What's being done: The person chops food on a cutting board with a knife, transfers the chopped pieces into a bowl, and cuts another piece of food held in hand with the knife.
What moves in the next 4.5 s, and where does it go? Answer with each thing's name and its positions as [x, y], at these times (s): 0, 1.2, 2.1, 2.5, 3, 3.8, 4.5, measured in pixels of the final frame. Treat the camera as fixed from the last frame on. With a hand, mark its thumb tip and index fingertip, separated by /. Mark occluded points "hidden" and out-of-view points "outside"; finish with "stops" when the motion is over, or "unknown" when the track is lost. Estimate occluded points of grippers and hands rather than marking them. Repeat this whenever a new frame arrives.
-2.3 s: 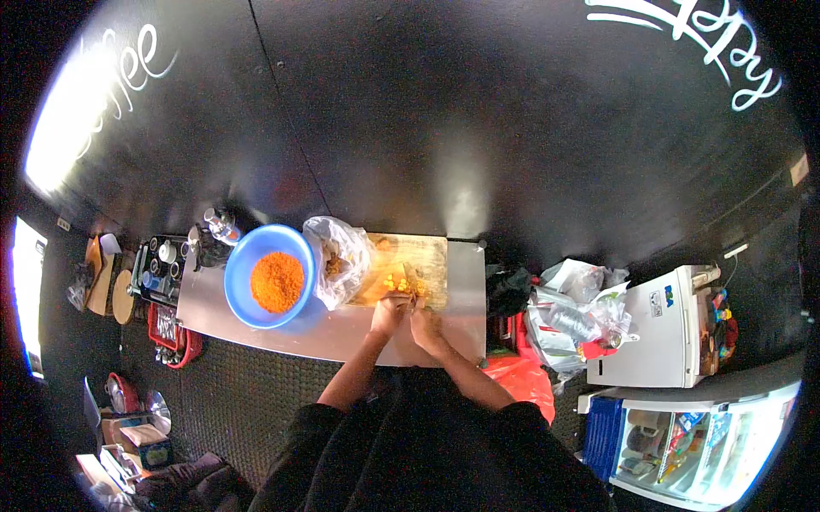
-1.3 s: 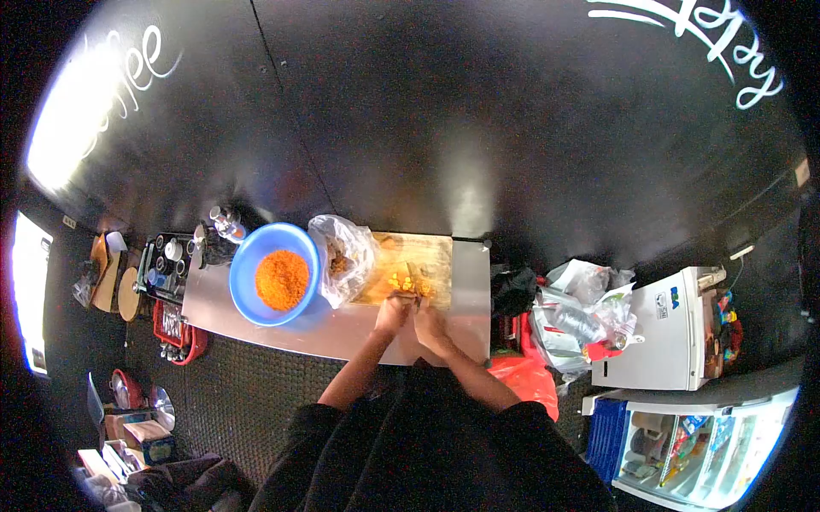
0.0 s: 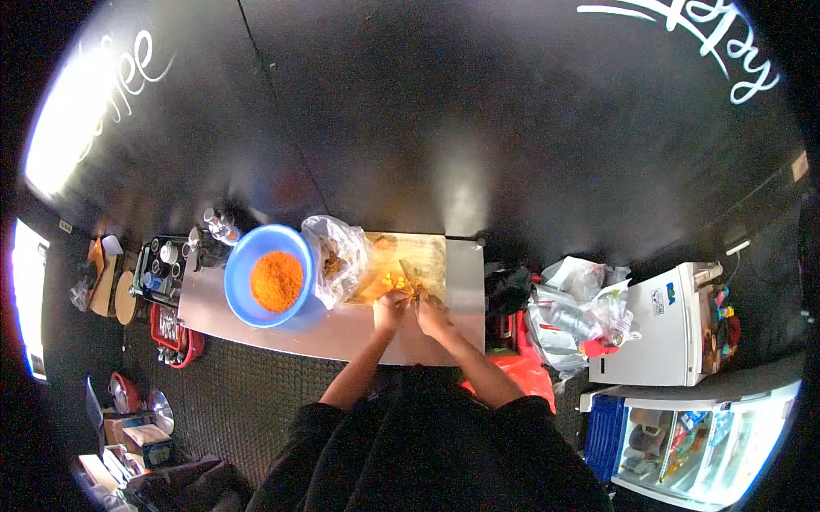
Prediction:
stack of turmeric strips: hidden [378, 277] [389, 271] [392, 272] [397, 279] stops
left hand: [407, 299]/[407, 295] [404, 298]/[405, 293] [399, 285]/[399, 276] [399, 285]/[398, 282] [407, 290]/[405, 289] stops

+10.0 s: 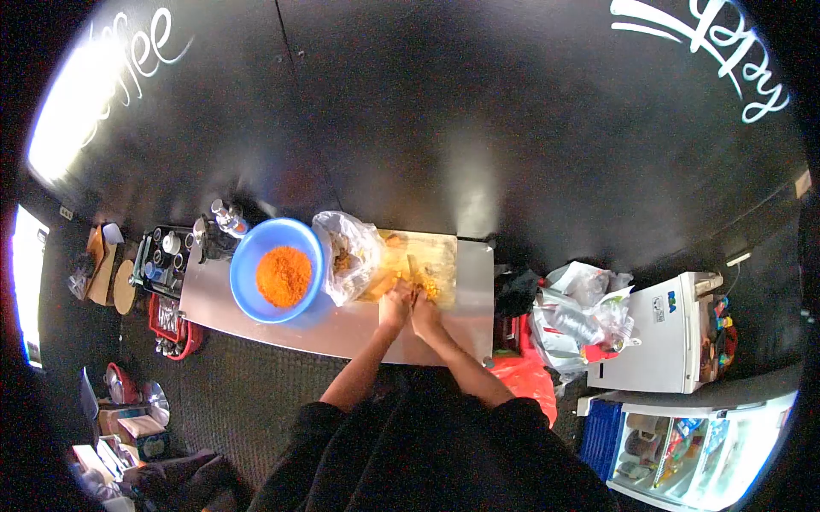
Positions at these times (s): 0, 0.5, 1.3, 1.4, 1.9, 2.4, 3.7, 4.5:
stack of turmeric strips: [404, 287] [388, 293] [393, 280] [393, 281] stops
left hand: [409, 295]/[408, 293] [393, 298]/[392, 292] [401, 286]/[399, 277] [400, 287]/[398, 279] [402, 295]/[401, 289] [409, 292]/[409, 288] [409, 294]/[400, 291] [403, 290]/[400, 286]

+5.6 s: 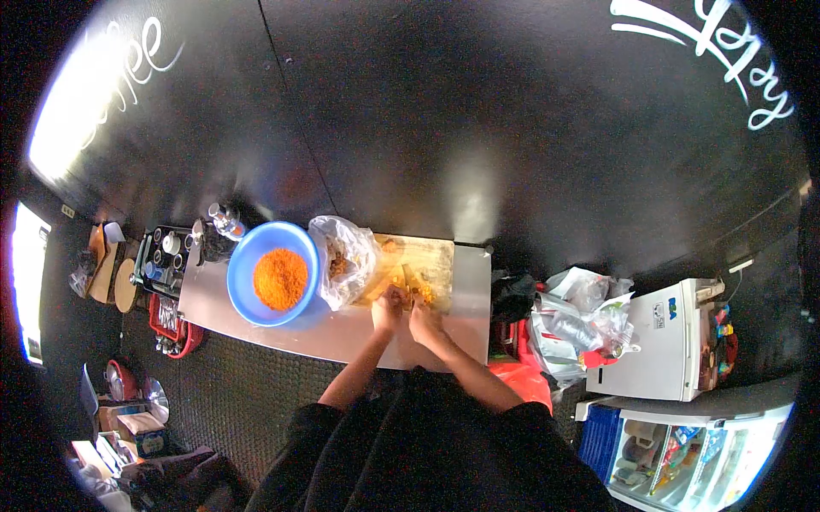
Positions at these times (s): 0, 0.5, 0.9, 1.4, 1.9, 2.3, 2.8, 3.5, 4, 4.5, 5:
black-handled kitchen knife: [409, 285] [407, 285] [405, 285] [411, 289] [426, 299] [433, 307] [434, 310] [430, 309] [428, 298] [431, 297] [440, 304]
left hand: [401, 298]/[400, 296] [400, 300]/[399, 297] [404, 297]/[398, 295] [401, 296]/[398, 297] [425, 294]/[414, 281] [419, 278]/[411, 274] [411, 274]/[406, 275] [400, 276]/[400, 275] [437, 289]/[400, 256] [426, 282]/[392, 246] [411, 274]/[404, 270]
right hand: [414, 306]/[418, 301] [414, 310]/[418, 303] [410, 308]/[417, 301] [414, 304]/[419, 298] [437, 294]/[426, 307] [442, 303]/[432, 316] [438, 313]/[435, 321] [437, 319]/[434, 324] [445, 316]/[447, 301] [452, 318]/[454, 305] [457, 327]/[460, 314]

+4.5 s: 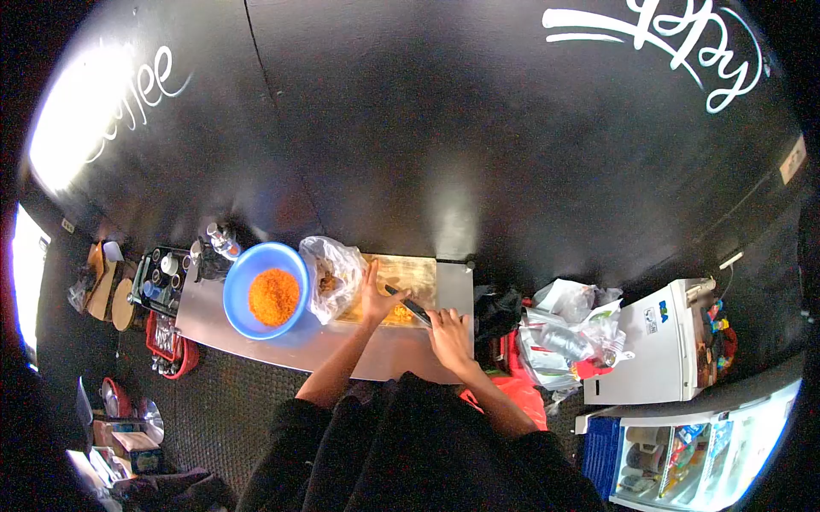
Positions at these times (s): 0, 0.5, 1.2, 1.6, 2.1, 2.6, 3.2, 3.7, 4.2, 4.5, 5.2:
black-handled kitchen knife: [411, 306] [421, 314] [408, 323] [411, 320] [397, 308] [392, 309] [390, 301] [386, 309] [386, 304] stops
left hand: [407, 294]/[375, 261] [394, 288]/[388, 285] [364, 304]/[365, 296] [374, 307]/[370, 299] [382, 308]/[380, 302] [378, 310]/[379, 302] [371, 317]/[376, 301] stops
right hand: [432, 325]/[433, 312] [438, 335]/[441, 323] [427, 337]/[429, 327] [426, 337]/[431, 329] [400, 326]/[409, 320] [391, 326]/[401, 320] [389, 320]/[398, 312] [384, 323]/[395, 314] [384, 324]/[393, 312] [381, 321]/[393, 309] [378, 319]/[392, 304]

